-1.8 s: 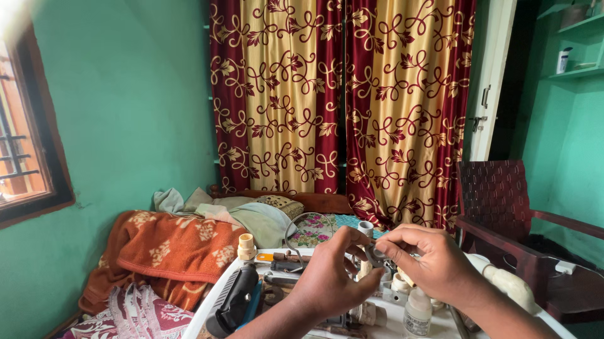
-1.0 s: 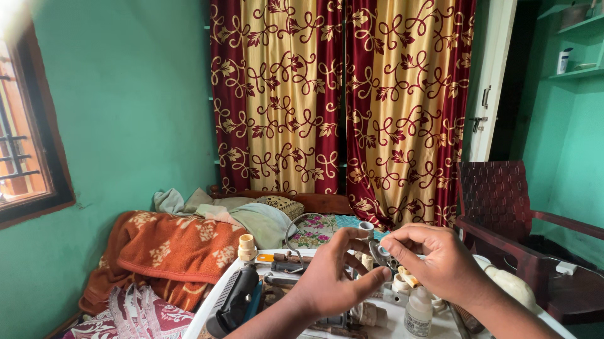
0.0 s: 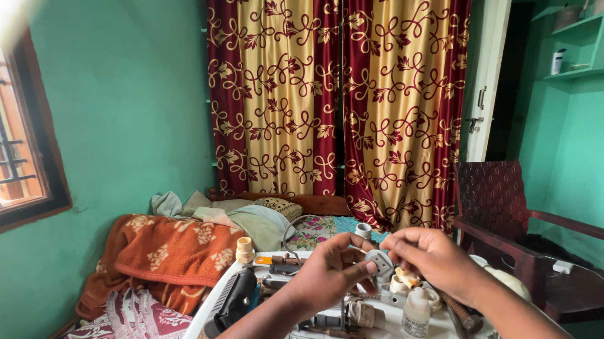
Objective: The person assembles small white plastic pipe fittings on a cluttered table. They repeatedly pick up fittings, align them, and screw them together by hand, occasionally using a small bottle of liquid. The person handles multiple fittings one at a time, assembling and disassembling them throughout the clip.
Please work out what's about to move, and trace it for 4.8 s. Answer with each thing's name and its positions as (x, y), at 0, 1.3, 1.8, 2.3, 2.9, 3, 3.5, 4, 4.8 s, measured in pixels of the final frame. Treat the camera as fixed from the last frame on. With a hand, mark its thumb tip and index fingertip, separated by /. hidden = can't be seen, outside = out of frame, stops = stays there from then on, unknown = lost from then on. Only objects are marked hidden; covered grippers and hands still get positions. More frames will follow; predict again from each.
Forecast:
gray perforated metal disc: (378, 263) (364, 253) (363, 253) (363, 253) (372, 254) (381, 253) hidden hidden (371, 245)
white hexagonal threaded bushing: (432, 298) (429, 299) (428, 294) (426, 293) (426, 252) (430, 229) hidden hidden (380, 244)
left hand: (374, 265)/(375, 255) (359, 256)/(357, 246) (358, 256)/(355, 247) (358, 254)/(356, 245) (364, 258)/(363, 248) (378, 256)/(373, 247) (378, 255)/(372, 254) (379, 252)/(376, 241) (355, 260)/(373, 240)
right hand: (391, 243)/(385, 250) (428, 301)/(417, 266) (430, 306)/(419, 270) (423, 308)/(418, 268) (415, 259)/(405, 235) (392, 225)/(390, 207) (385, 253)/(380, 244) unknown

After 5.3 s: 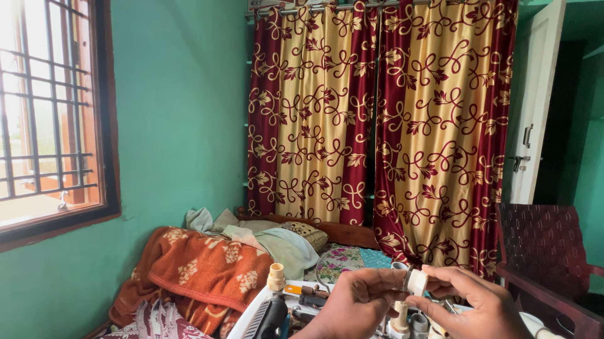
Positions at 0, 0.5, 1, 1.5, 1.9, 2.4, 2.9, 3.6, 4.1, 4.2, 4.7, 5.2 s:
gray perforated metal disc: (407, 280) (398, 283) (401, 285) (396, 285) (397, 286) (394, 285) (397, 285) (380, 276) (376, 277) (377, 278) (380, 282) (390, 291)
white hexagonal threaded bushing: (417, 282) (411, 285) (425, 281) (410, 287) (410, 290) (408, 288) (462, 255) hidden hidden hidden hidden hidden
left hand: (389, 301)/(408, 280) (393, 282)/(396, 283) (389, 279)/(391, 280) (391, 280)/(398, 281) (396, 282)/(399, 282) (388, 276)/(396, 283) (393, 282)/(392, 283) (377, 273)/(382, 270) (375, 273)/(380, 272) (377, 273)/(380, 272) (380, 277)/(380, 277) (393, 286)/(391, 283)
right hand: (418, 303)/(423, 268) (412, 306)/(413, 267) (421, 296)/(433, 276) (414, 306)/(419, 276) (417, 310)/(413, 261) (415, 309)/(420, 267) (457, 267)/(465, 246) outside (483, 338)/outside (483, 338)/outside (480, 331)/(517, 336) (406, 315)/(402, 284)

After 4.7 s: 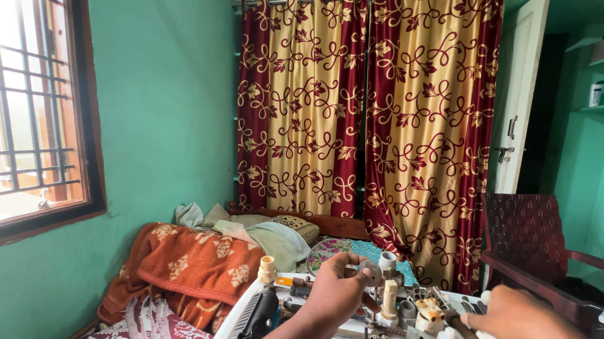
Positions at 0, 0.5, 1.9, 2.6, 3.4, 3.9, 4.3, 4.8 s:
gray perforated metal disc: (371, 274) (381, 282) hidden hidden hidden hidden hidden hidden
beige pipe with threaded adapter: (390, 299) (390, 299) (390, 299) (390, 299) (397, 306) (414, 277) (415, 279) (419, 291)
white plastic threaded cap: (388, 320) (388, 320) (388, 320) (388, 320) (388, 317) (389, 281) (386, 273) (387, 283)
left hand: (371, 268)/(371, 269) (383, 277)/(381, 274) (383, 304)/(366, 297) (367, 325)/(350, 317) (364, 298)/(354, 303) (398, 317)/(378, 274) (385, 287)/(384, 253) (382, 297)/(385, 268)
right hand: (466, 318)/(501, 322) (396, 305)/(392, 275) (440, 292)/(448, 281) (455, 329)/(458, 325) (396, 296)/(389, 277) (429, 267)/(422, 257) (424, 274)/(413, 263) (416, 293)/(405, 271)

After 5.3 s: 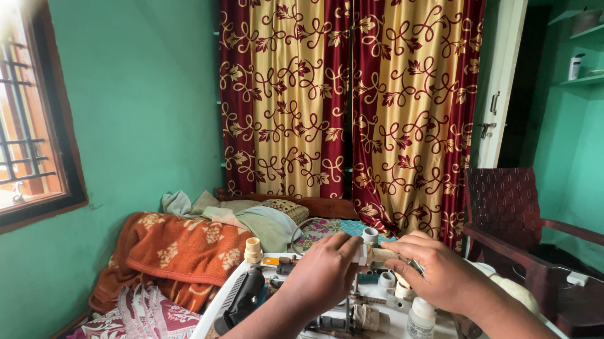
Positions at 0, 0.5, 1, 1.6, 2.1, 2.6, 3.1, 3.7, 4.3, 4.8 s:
beige pipe with threaded adapter: (382, 255) (390, 253) (389, 249) (387, 250) (381, 251) (388, 240) (399, 238) (402, 235) (399, 236) (396, 239)
white plastic threaded cap: (361, 254) (372, 251) (374, 248) (370, 249) (364, 250) (365, 239) (375, 237) (375, 233) (372, 234) (370, 240)
left hand: (358, 267)/(361, 240) (372, 266)/(372, 230) (373, 261)/(373, 230) (375, 260)/(359, 248) (371, 256)/(354, 246) (372, 256)/(355, 225) (372, 250)/(362, 226) (375, 265)/(358, 232) (367, 261)/(361, 244) (371, 266)/(368, 229)
right hand: (389, 266)/(383, 244) (394, 264)/(387, 241) (397, 259)/(385, 237) (390, 262)/(379, 241) (400, 264)/(375, 240) (394, 251)/(383, 229) (398, 250)/(392, 225) (400, 247)/(397, 224) (398, 251)/(394, 226) (398, 252)/(392, 228)

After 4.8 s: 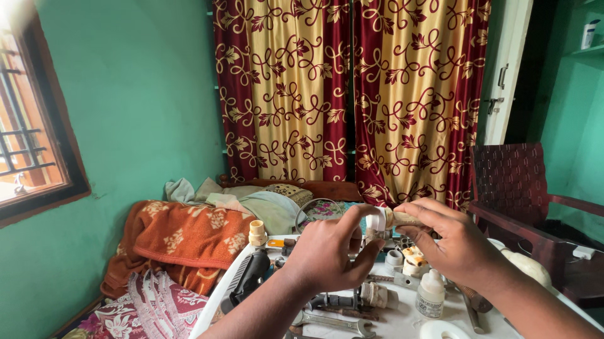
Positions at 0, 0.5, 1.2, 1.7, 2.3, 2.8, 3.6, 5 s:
left hand: (377, 246)/(373, 209) (377, 253)/(365, 203) (378, 253)/(382, 215) (375, 255)/(364, 201) (374, 262)/(371, 224) (371, 253)/(372, 202) (372, 244)/(362, 229) (357, 225)/(363, 210)

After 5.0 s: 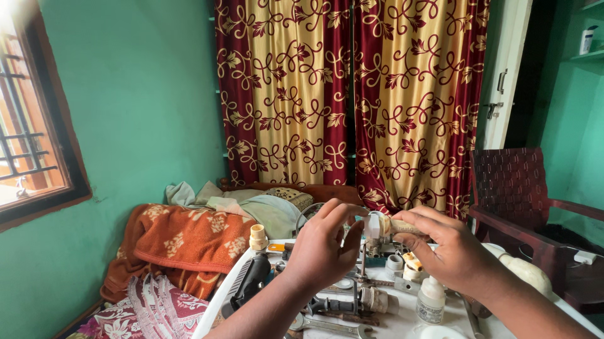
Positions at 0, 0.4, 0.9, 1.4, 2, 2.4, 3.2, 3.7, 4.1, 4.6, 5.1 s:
white plastic threaded cap: (373, 226) (370, 227) (375, 216) (371, 223) (371, 222) (377, 214) (369, 223) (347, 211) (345, 206) (353, 214) (369, 224)
left hand: (357, 229)/(364, 213) (357, 226)/(356, 222) (364, 234)/(373, 230) (371, 241)/(368, 209) (377, 239)/(365, 224) (380, 245)/(375, 224) (374, 233)/(361, 218) (340, 208)/(348, 220) (348, 209)/(343, 201) (354, 207)/(348, 216) (375, 238)/(370, 216)
right hand: (399, 241)/(394, 216) (399, 242)/(393, 217) (402, 234)/(401, 211) (398, 240)/(394, 216) (401, 239)/(398, 215) (406, 233)/(405, 210) (399, 242)/(394, 218) (402, 238)/(399, 214) (399, 243)/(399, 218) (401, 243)/(407, 222) (398, 244)/(405, 223)

